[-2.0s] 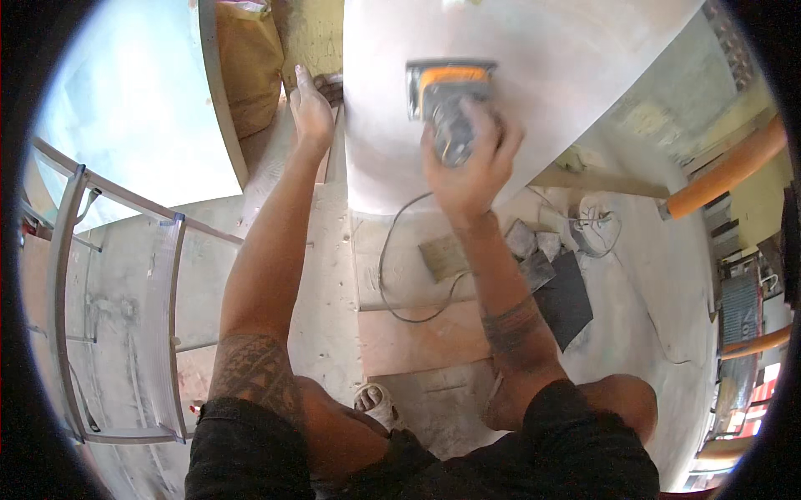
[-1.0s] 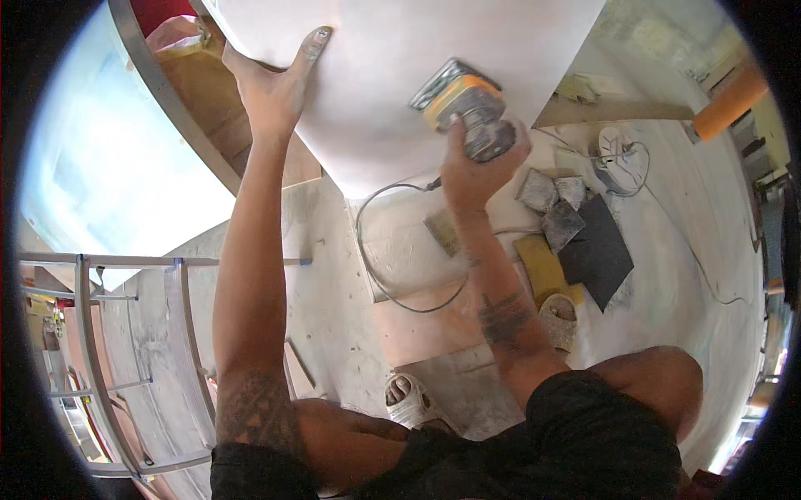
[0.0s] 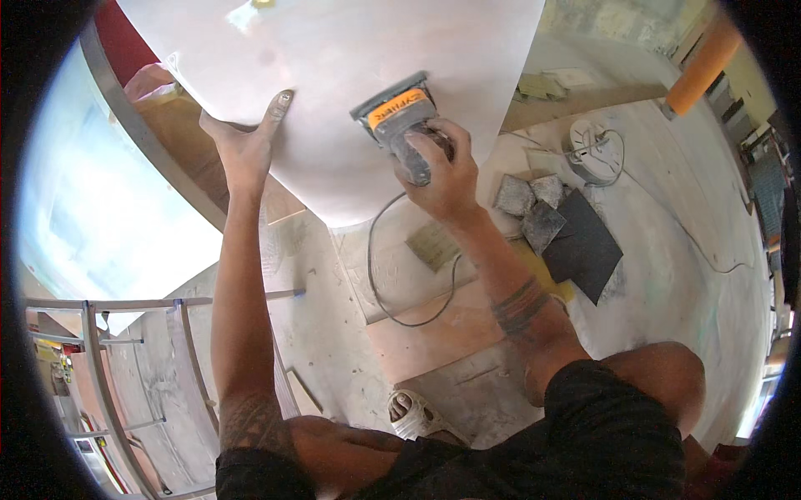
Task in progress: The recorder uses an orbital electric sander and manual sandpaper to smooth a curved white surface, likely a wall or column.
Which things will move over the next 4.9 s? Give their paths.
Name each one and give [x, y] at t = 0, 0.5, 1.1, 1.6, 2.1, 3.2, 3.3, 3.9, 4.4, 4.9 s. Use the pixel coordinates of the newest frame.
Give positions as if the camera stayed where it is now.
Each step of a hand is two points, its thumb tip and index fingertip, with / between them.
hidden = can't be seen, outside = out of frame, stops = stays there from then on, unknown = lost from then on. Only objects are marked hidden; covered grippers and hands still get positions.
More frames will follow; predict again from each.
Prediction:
grey and orange electric sander: [403, 125] [413, 116] [435, 119] [429, 91] [397, 93] [374, 77] [390, 65] [434, 18] [309, 24] outside
left hand: [291, 97]/[220, 101] [298, 102]/[221, 101] [298, 102]/[224, 102] [302, 101]/[226, 101] [300, 101]/[225, 100] [280, 107]/[224, 103] [280, 107]/[226, 103] [284, 110]/[232, 101] [279, 117]/[230, 104] [273, 111]/[234, 105]
right hand: [401, 158]/[420, 128] [409, 146]/[443, 114] [421, 139]/[461, 111] [418, 118]/[458, 82] [398, 133]/[407, 92] [386, 129]/[375, 88] [396, 111]/[400, 65] [412, 52]/outside [311, 84]/[300, 21] [399, 15]/outside

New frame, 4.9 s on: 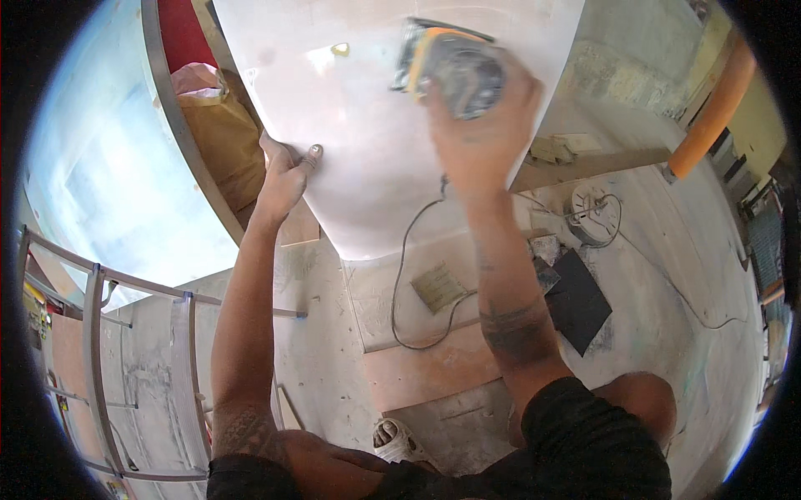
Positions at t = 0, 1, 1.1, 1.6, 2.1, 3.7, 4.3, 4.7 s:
grey and orange electric sander: [453, 70] [345, 81] [336, 85] [532, 74] [432, 64] [494, 102] [493, 127] [375, 164]
left hand: [315, 143]/[279, 128] [259, 140]/[280, 131] [261, 136]/[284, 126] [270, 133]/[265, 134] [267, 134]/[259, 132] [290, 136]/[271, 133] [283, 127]/[284, 128] [276, 129]/[284, 127]
right hand: [441, 86]/[496, 51] [336, 118]/[358, 61] [320, 128]/[332, 72] [524, 76]/[573, 73] [414, 84]/[471, 47] [481, 111]/[531, 94] [489, 134]/[541, 133] [361, 194]/[383, 159]

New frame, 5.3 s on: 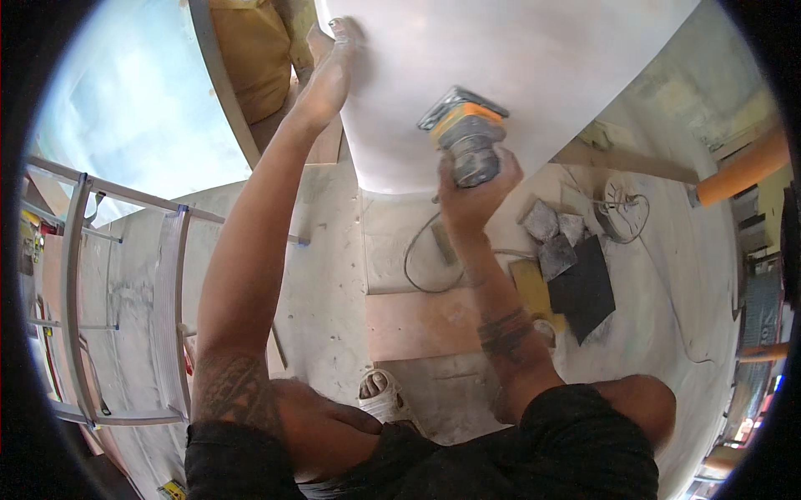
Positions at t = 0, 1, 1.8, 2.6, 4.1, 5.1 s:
grey and orange electric sander: [468, 135] [422, 112] [440, 40] [424, 110] [427, 57] [402, 122]
left hand: [339, 27]/[329, 25] [325, 47]/[334, 36] [318, 31]/[352, 32] [330, 35]/[351, 38] [309, 42]/[332, 76] [364, 188]/[365, 152]
right hand: [453, 157]/[505, 147] [408, 153]/[414, 120] [421, 68]/[483, 22] [415, 134]/[472, 125] [395, 93]/[489, 80] [391, 167]/[422, 137]

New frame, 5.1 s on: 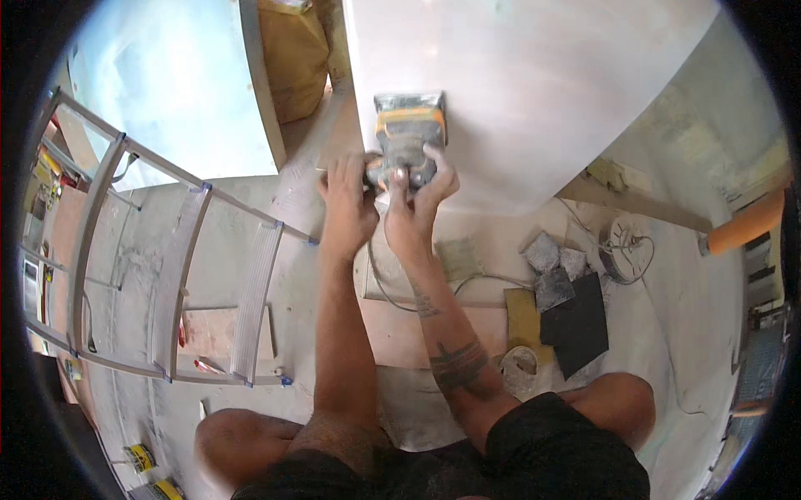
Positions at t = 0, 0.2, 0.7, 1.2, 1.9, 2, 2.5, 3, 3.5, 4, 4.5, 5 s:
grey and orange electric sander: [409, 137] [406, 119] [414, 115] [416, 136] [432, 117] [439, 88] [437, 66] [359, 73] [414, 79] [436, 136] [428, 151] [398, 119]
left hand: [369, 194]/[373, 161] [369, 173]/[371, 136] [378, 164]/[376, 127] [393, 179]/[382, 141] [404, 167]/[400, 123] [409, 147]/[404, 99] [429, 136]/[399, 88] [434, 141]/[389, 100] [427, 151]/[391, 115] [421, 188]/[403, 153] [428, 208]/[412, 182] [439, 189]/[413, 167]
right hand: [395, 177]/[426, 153] [394, 155]/[432, 125] [405, 148]/[441, 118] [404, 166]/[439, 135] [438, 156]/[466, 121] [441, 124]/[475, 91] [433, 96]/[466, 61] [322, 128]/[313, 97] [402, 118]/[423, 79] [427, 164]/[453, 138] [413, 177]/[424, 157] [370, 155]/[383, 132]

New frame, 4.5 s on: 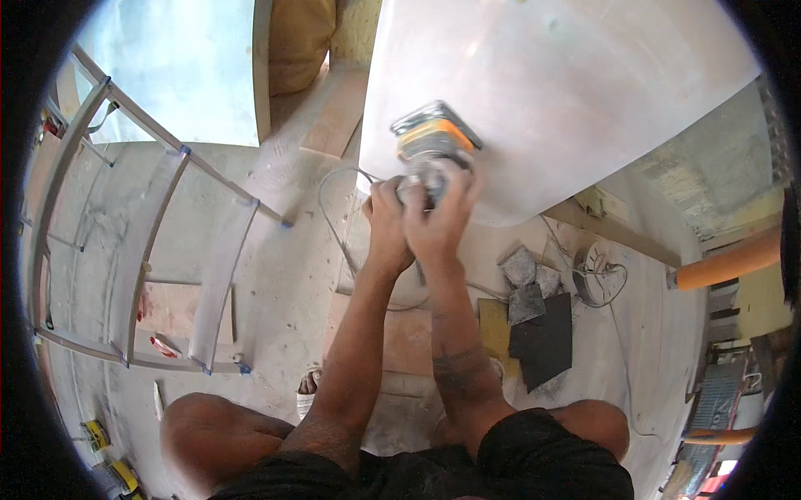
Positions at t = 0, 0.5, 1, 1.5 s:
grey and orange electric sander: [436, 150] [412, 111] [432, 104] [439, 149]
left hand: [421, 208]/[409, 179] [439, 191]/[412, 163] [422, 179]/[395, 140] [436, 209]/[410, 179]
right hand: [418, 175]/[434, 156] [377, 144]/[398, 122] [417, 126]/[445, 111] [421, 173]/[453, 157]

